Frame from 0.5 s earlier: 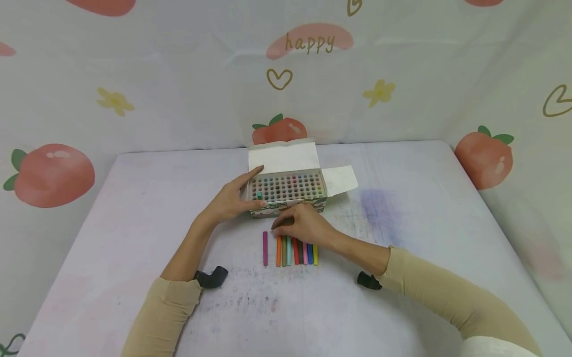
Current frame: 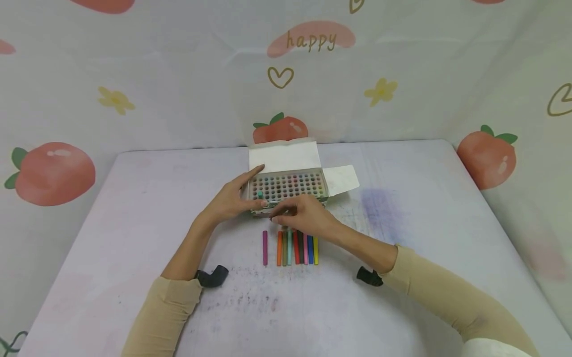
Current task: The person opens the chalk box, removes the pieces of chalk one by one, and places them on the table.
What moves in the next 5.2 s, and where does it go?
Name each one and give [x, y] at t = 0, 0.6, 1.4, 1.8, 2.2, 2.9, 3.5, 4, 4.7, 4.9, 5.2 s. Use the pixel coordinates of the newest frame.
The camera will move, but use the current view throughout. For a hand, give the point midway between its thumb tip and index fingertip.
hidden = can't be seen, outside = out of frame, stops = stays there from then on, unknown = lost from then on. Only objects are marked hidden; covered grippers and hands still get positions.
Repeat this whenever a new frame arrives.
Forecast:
teal chalk stick: [260, 196] [260, 196] [260, 196] [260, 196] [260, 196] [258, 193] [262, 185] [272, 185] [278, 205] [276, 217] [276, 230]
right hand: [269, 221] [266, 204] [262, 189] [260, 193] [257, 198] [254, 191] [259, 177] [269, 172] [276, 190] [274, 203] [273, 214]

